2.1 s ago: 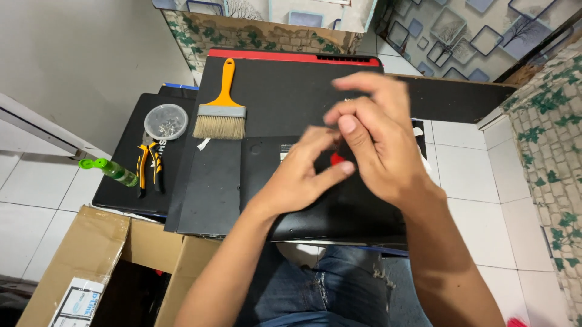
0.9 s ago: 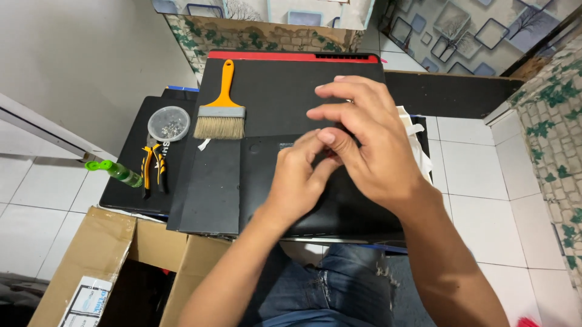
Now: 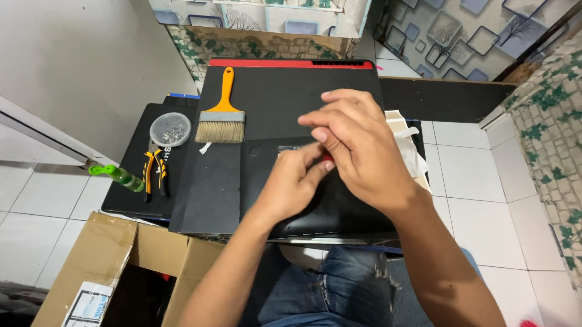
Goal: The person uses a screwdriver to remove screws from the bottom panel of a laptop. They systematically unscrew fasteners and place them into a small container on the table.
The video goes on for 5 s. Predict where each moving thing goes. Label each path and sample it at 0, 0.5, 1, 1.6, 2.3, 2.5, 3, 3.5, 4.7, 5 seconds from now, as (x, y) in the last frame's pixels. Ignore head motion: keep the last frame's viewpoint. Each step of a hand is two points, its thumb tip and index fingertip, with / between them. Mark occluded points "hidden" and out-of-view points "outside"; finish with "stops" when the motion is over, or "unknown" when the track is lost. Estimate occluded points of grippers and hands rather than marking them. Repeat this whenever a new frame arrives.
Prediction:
red and black screwdriver: (327, 154) (325, 155) (330, 150) (334, 135) (333, 136) (336, 134) (335, 135) (336, 138) stops
left hand: (335, 162)/(336, 159) (333, 159)/(331, 143) (331, 159)/(326, 154) (328, 154)/(327, 142) (331, 161)/(329, 128) (327, 157)/(326, 139) (328, 157)/(329, 127) (332, 157)/(333, 139) (331, 156)/(327, 149) (340, 155)/(318, 155)
right hand: (321, 126)/(304, 119) (315, 128)/(305, 118) (321, 127)/(317, 119) (316, 132)/(319, 123) (317, 135)/(317, 121) (317, 135)/(321, 119) (316, 134)/(316, 118) (314, 138)/(323, 122) (317, 143)/(327, 112) (316, 145)/(325, 112)

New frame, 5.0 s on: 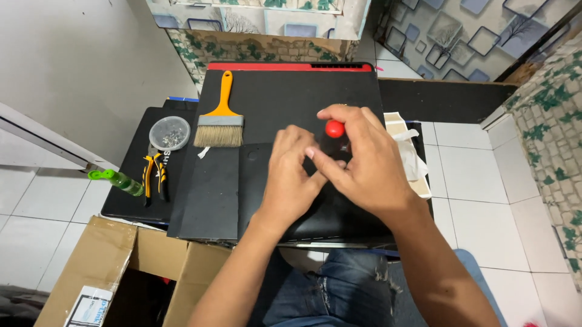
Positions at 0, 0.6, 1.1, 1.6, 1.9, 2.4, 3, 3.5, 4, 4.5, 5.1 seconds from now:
red and black screwdriver: (331, 146) (333, 142) (332, 144) (338, 144) (357, 144) (410, 174) (404, 179) (402, 181) (402, 181) (399, 181) (395, 180)
left hand: (337, 161)/(315, 160) (322, 164)/(315, 158) (307, 174)/(313, 157) (318, 185)/(315, 181) (315, 179)/(314, 181) (314, 182)/(323, 181) (324, 189)/(320, 178) (323, 183)/(318, 179) (325, 171)/(327, 172) (323, 177)/(326, 174) (324, 177)/(329, 175)
right hand: (312, 151)/(321, 118) (316, 149)/(324, 112) (318, 152)/(329, 112) (325, 152)/(339, 106) (345, 146)/(366, 103) (431, 165)/(455, 159) (427, 170)/(452, 166) (425, 171)/(454, 166) (428, 172)/(455, 168) (427, 175)/(454, 167) (419, 173)/(445, 169)

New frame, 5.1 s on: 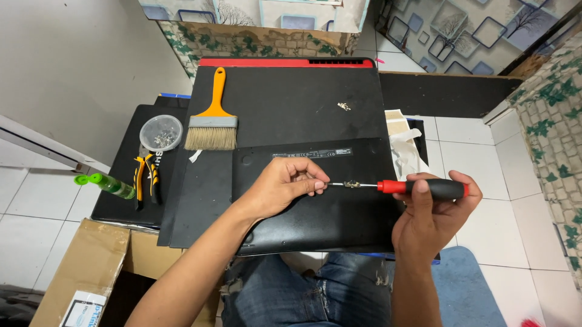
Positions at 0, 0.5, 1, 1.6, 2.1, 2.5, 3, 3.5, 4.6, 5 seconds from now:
left hand: (322, 183)/(327, 182) (322, 184)/(325, 181) (323, 189)/(326, 174) (322, 181)/(322, 180) (314, 174)/(314, 172) (262, 144)/(258, 151) (213, 181)/(210, 183) (335, 197)/(330, 199) (252, 227)/(240, 205) (261, 271)/(253, 249)
right hand: (424, 181)/(452, 177) (415, 179)/(445, 178) (419, 177)/(445, 177) (422, 177)/(447, 178) (429, 178)/(453, 182) (430, 178)/(454, 183) (420, 178)/(449, 182) (411, 181)/(439, 178) (419, 181)/(443, 180) (419, 181)/(445, 180)

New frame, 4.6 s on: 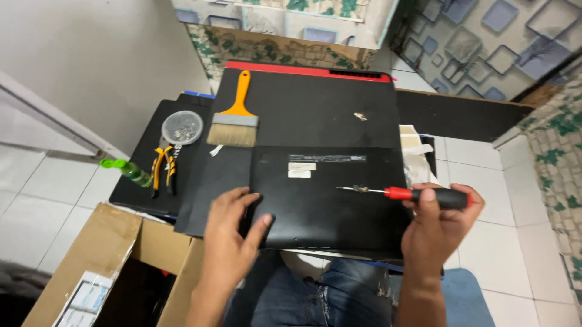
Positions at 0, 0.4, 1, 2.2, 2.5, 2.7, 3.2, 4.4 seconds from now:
red and black screwdriver: (405, 194) (408, 194) (366, 213) (263, 202) (264, 203) (248, 205) (247, 200) (236, 201)
left hand: (270, 218)/(260, 197) (274, 261)/(269, 239) (261, 260)/(236, 238) (257, 241)/(241, 230) (255, 241)/(242, 231) (254, 241)/(242, 232) (251, 242)/(242, 232) (245, 216)/(250, 201)
right hand: (431, 190)/(454, 191) (432, 188)/(456, 190) (382, 210)/(409, 192) (255, 203)/(281, 171) (253, 205)/(278, 171) (239, 218)/(249, 181) (231, 211)/(249, 177) (218, 216)/(222, 185)

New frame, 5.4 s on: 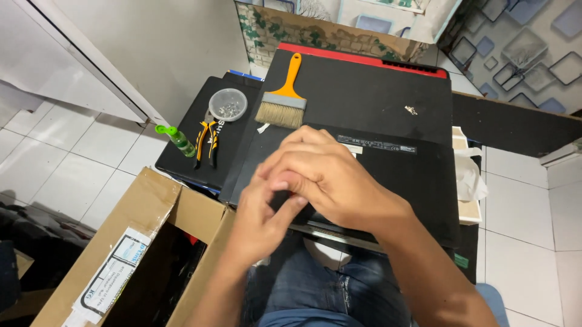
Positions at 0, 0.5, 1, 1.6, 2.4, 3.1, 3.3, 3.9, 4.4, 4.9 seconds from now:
red and black screwdriver: hidden hidden (291, 181) (287, 178) (305, 176) (305, 181) (302, 180) (307, 178) (303, 181) (311, 193)
left hand: (305, 197)/(303, 185) (292, 192)/(295, 190) (299, 195)/(292, 200) (302, 193)/(296, 171) (299, 193)/(301, 177) (283, 194)/(289, 177) (269, 202)/(279, 187) (289, 210)/(292, 204) (291, 211)/(292, 206) (283, 217)/(283, 208)
right hand: (278, 174)/(265, 188) (268, 176)/(234, 164) (284, 183)/(255, 167) (284, 179)/(262, 163) (294, 187)/(289, 170) (284, 194)/(279, 161) (304, 180)/(289, 161) (296, 181)/(294, 168) (288, 180)/(296, 169) (281, 203)/(293, 189)

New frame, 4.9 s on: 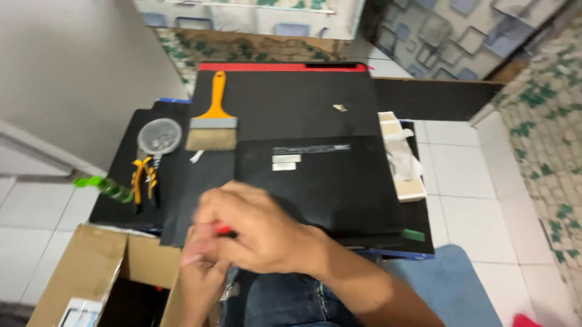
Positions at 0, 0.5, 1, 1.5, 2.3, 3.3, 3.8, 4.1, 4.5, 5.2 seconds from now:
red and black screwdriver: (225, 233) (220, 225) (240, 227) (227, 209) (238, 211) (250, 206) (283, 199) (318, 190) stops
left hand: (229, 248)/(230, 237) (234, 245)/(218, 255) (236, 239)/(234, 232) (235, 243)/(234, 234) (235, 238)/(236, 233) (237, 239)/(237, 230) (234, 236)/(237, 233) (234, 233)/(234, 238) (234, 257)/(238, 235) (240, 233)/(237, 232)
right hand: (188, 255)/(206, 232) (200, 257)/(198, 219) (219, 248)/(206, 217) (206, 236)/(221, 209) (228, 225)/(233, 206) (244, 214)/(240, 181) (289, 189)/(302, 158) (336, 170)/(350, 157) (342, 173)/(353, 160) (338, 175)/(349, 161)

